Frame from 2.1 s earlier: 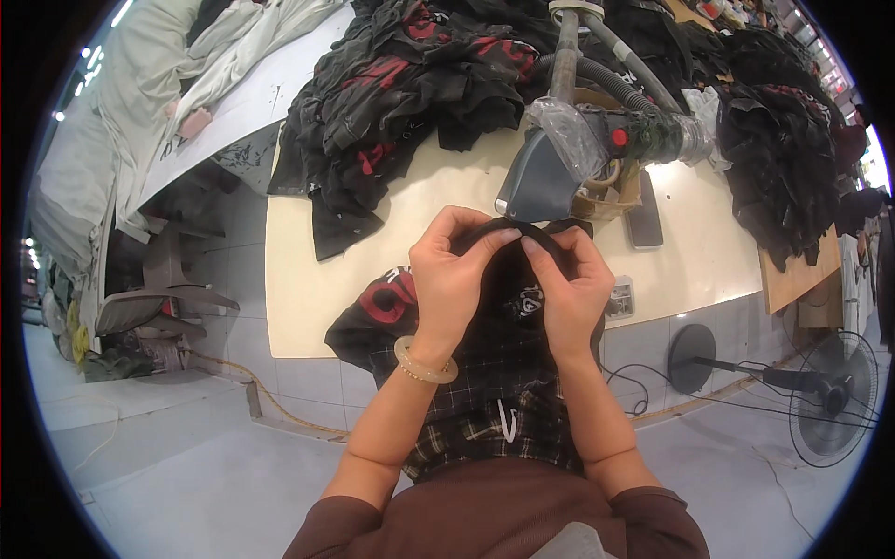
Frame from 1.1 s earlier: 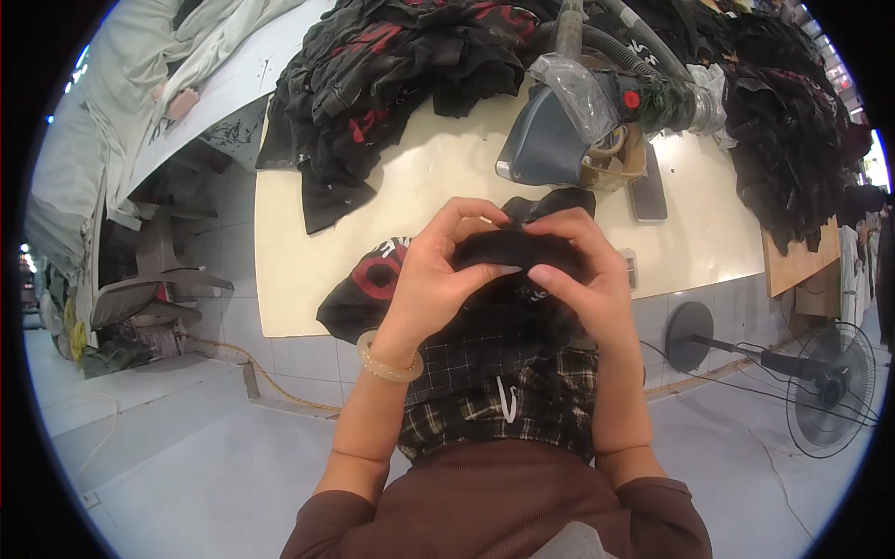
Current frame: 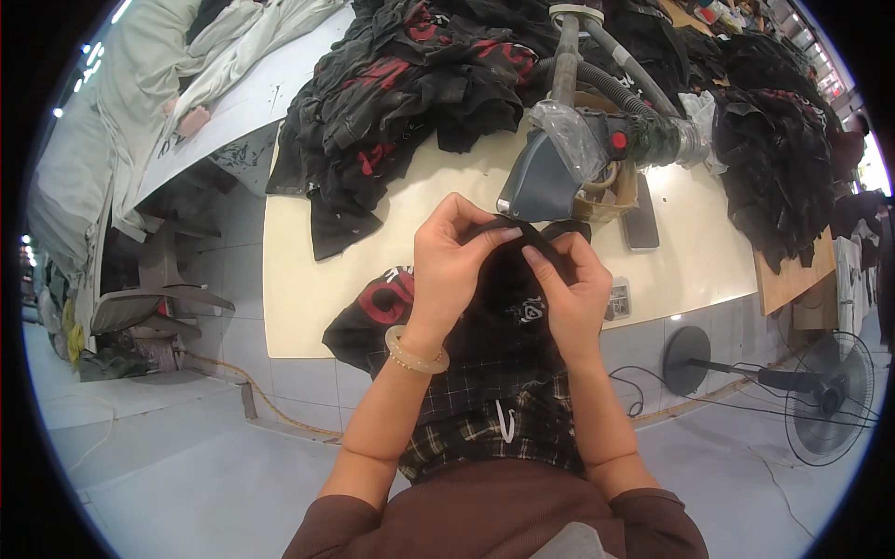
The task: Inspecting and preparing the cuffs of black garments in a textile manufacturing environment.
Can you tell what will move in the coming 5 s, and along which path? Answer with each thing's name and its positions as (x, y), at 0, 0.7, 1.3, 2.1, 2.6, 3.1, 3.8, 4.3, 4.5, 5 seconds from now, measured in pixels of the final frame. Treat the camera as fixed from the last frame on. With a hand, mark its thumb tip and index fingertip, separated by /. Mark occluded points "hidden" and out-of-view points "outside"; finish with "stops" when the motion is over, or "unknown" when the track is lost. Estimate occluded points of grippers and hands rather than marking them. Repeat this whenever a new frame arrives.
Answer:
left hand: (510, 231)/(491, 227) (439, 276)/(431, 284) (425, 284)/(439, 273) (388, 259)/(478, 240) (387, 254)/(465, 226) (497, 298)/(476, 254) (512, 252)/(509, 235) (509, 239)/(505, 223) stops
right hand: (526, 253)/(545, 262) (536, 275)/(530, 285) (585, 295)/(571, 283) (574, 279)/(569, 263) (515, 287)/(528, 245) (517, 271)/(527, 271) (520, 253)/(528, 244) (527, 242)/(537, 241) stops

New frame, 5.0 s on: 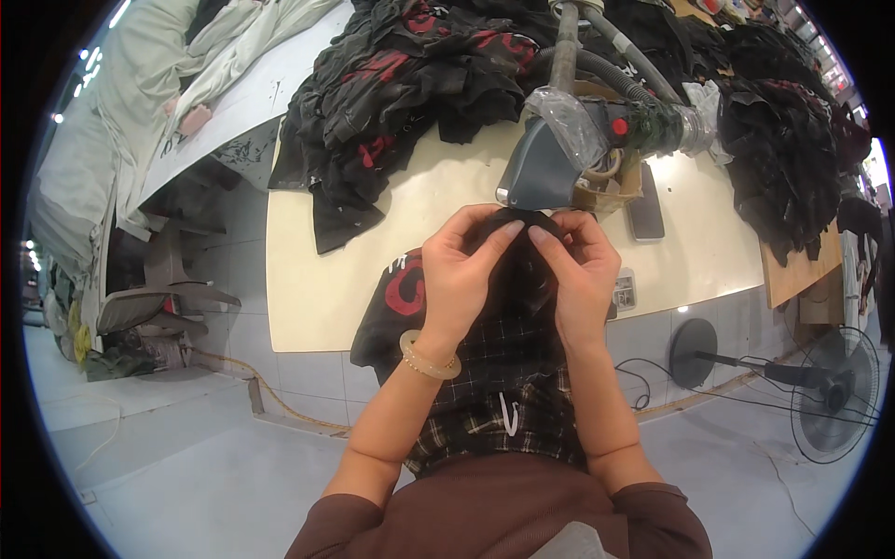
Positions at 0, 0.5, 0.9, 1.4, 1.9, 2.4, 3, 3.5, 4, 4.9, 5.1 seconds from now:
black T-shirt with red and white print: (501, 282) (501, 292) (496, 291) (496, 288) (498, 282) (501, 284) (501, 284) (501, 283) (493, 288) (474, 288) (460, 282)
left hand: (511, 227)/(506, 213) (515, 260)/(512, 245) (486, 238)/(489, 218) (506, 255)/(508, 242) (507, 227)/(496, 219) (506, 224)/(495, 218) (506, 222)/(489, 215) (510, 219)/(491, 211) (483, 259)/(477, 231) (415, 264)/(443, 243) (355, 269)/(418, 235)
right hand: (532, 231)/(542, 232) (533, 258)/(538, 245) (538, 255)/(543, 243) (542, 237)/(545, 223) (533, 234)/(540, 230) (538, 229)/(540, 230) (545, 238)/(545, 239) (546, 238)/(544, 242) (559, 244)/(558, 245) (514, 309)/(506, 302) (506, 318)/(505, 296)

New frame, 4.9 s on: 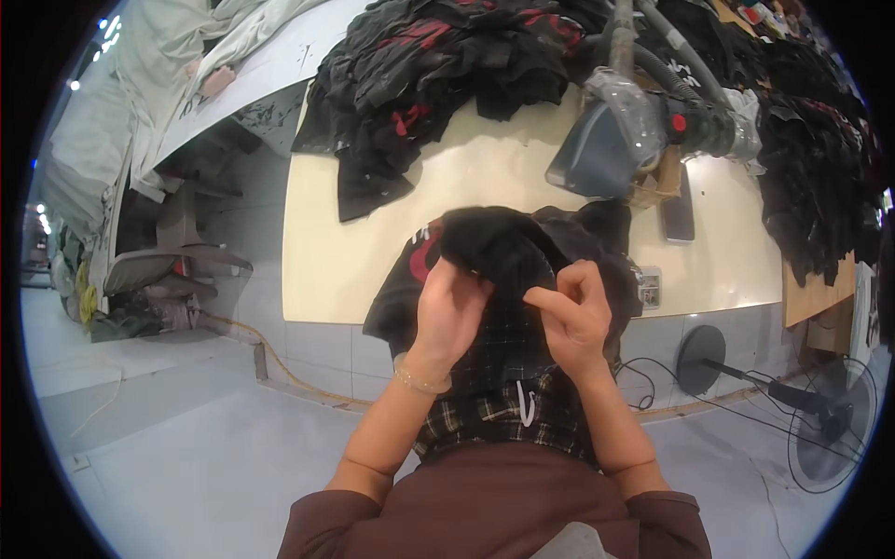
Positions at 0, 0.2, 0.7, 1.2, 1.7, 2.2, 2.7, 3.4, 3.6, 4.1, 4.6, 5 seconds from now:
left hand: (446, 240)/(477, 222) (383, 240)/(451, 210) (370, 268)/(454, 224) (418, 269)/(411, 214) (549, 296)/(533, 229) (554, 303)/(560, 233) (520, 293)/(512, 235) (510, 244)/(515, 246) (514, 232)/(518, 232) (519, 201)/(530, 204) (531, 265)/(529, 239) (537, 251)/(534, 249)
right hand: (545, 297)/(540, 289) (536, 306)/(538, 283) (534, 266)/(544, 241) (630, 262)/(636, 248) (544, 284)/(558, 277) (553, 276)/(560, 262) (591, 240)/(584, 236) (567, 253)/(568, 227) (535, 274)/(536, 254) (556, 249)/(550, 254) (578, 251)/(561, 219) (577, 255)/(561, 223)

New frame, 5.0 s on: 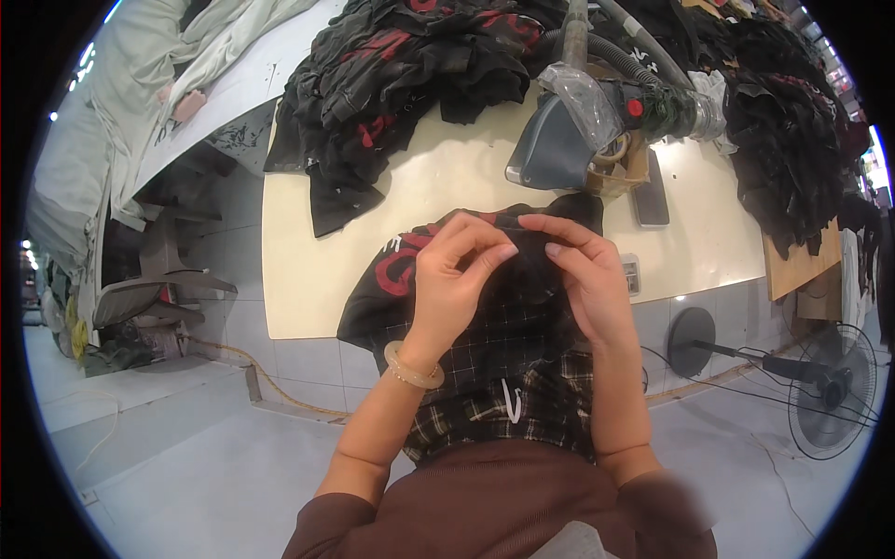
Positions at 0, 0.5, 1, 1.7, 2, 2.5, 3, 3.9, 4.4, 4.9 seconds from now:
black T-shirt with red and white print: (487, 271) (489, 264) (487, 266) (481, 267) (482, 266) (467, 247) (467, 255) (484, 273) (503, 275) (515, 269)
left hand: (507, 249)/(505, 247) (490, 198)/(498, 199) (416, 237)/(418, 229) (382, 244)/(369, 246) (451, 307)/(435, 290) (368, 269)/(356, 239) (475, 288)/(458, 284) (483, 281)/(481, 245) (450, 233)/(463, 235) (502, 237)/(505, 206)
right hand: (547, 249)/(529, 219) (554, 233)/(557, 218) (564, 242)/(561, 214) (603, 227)/(592, 225) (602, 221)/(593, 216) (614, 222)/(605, 222) (582, 234)/(584, 224) (520, 246)/(512, 249) (554, 222)/(543, 235) (573, 207)/(544, 206)

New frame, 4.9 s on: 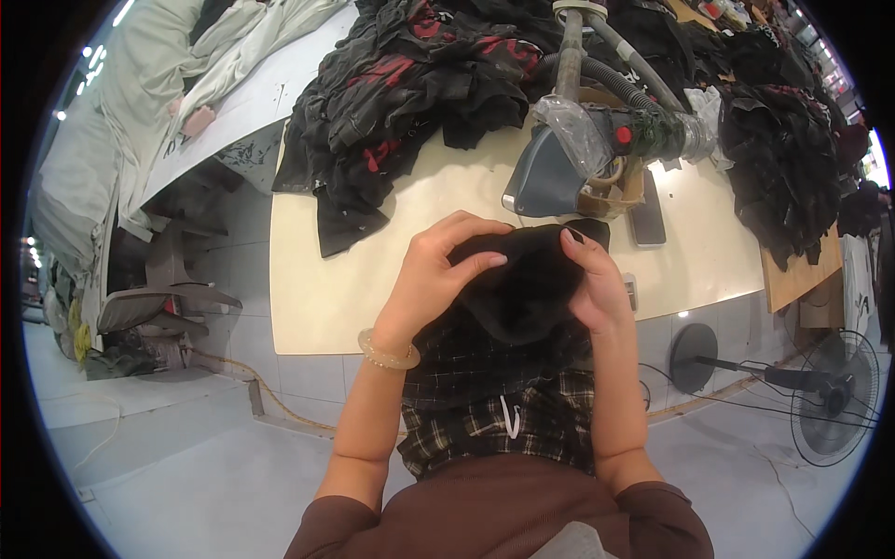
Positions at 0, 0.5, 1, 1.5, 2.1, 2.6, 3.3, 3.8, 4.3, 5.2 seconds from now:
left hand: (500, 260)/(502, 230) (500, 242)/(495, 234) (504, 239)/(501, 231) (499, 231)/(491, 221) (502, 224)/(496, 217) (502, 224)/(494, 215) (505, 232)/(498, 221) (508, 223)/(501, 215) (519, 268)/(513, 254) (507, 263)/(508, 248)
right hand: (567, 230)/(540, 230) (570, 231)/(534, 227) (540, 246)/(538, 226) (524, 231)/(533, 227) (528, 226)/(538, 215) (527, 225)/(536, 216) (527, 237)/(539, 232) (528, 233)/(541, 236) (553, 258)/(558, 247) (525, 259)/(532, 240)

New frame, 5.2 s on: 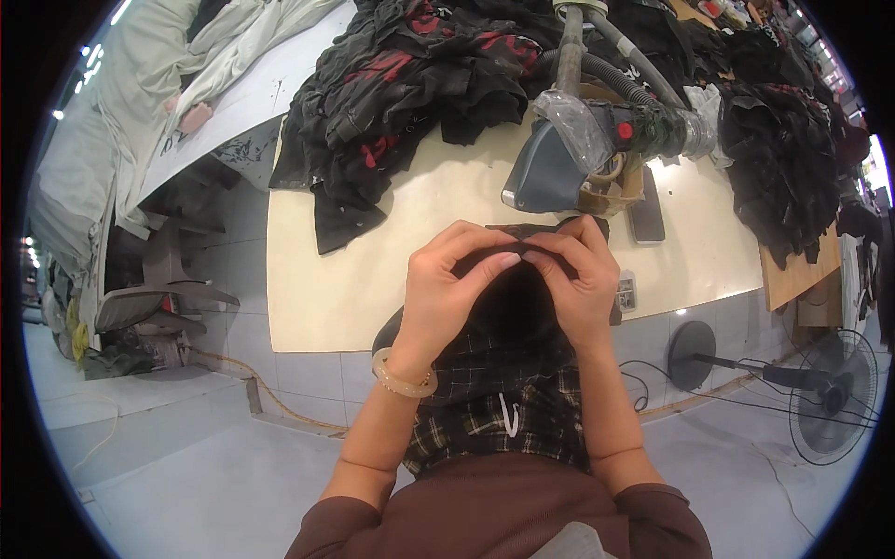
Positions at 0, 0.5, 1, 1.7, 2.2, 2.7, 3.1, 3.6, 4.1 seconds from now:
left hand: (507, 259)/(508, 244) (497, 228)/(490, 221) (501, 222)/(494, 220) (507, 221)/(501, 217) (502, 261)/(488, 240) (508, 260)/(495, 243) (508, 255)/(504, 253) (500, 261)/(493, 248) (490, 230)/(482, 223)
right hand: (525, 255)/(533, 236) (521, 227)/(536, 241) (523, 224)/(531, 240) (531, 224)/(538, 247) (546, 259)/(557, 248) (542, 266)/(554, 249) (534, 269)/(531, 247) (534, 265)/(547, 254) (550, 247)/(556, 229)

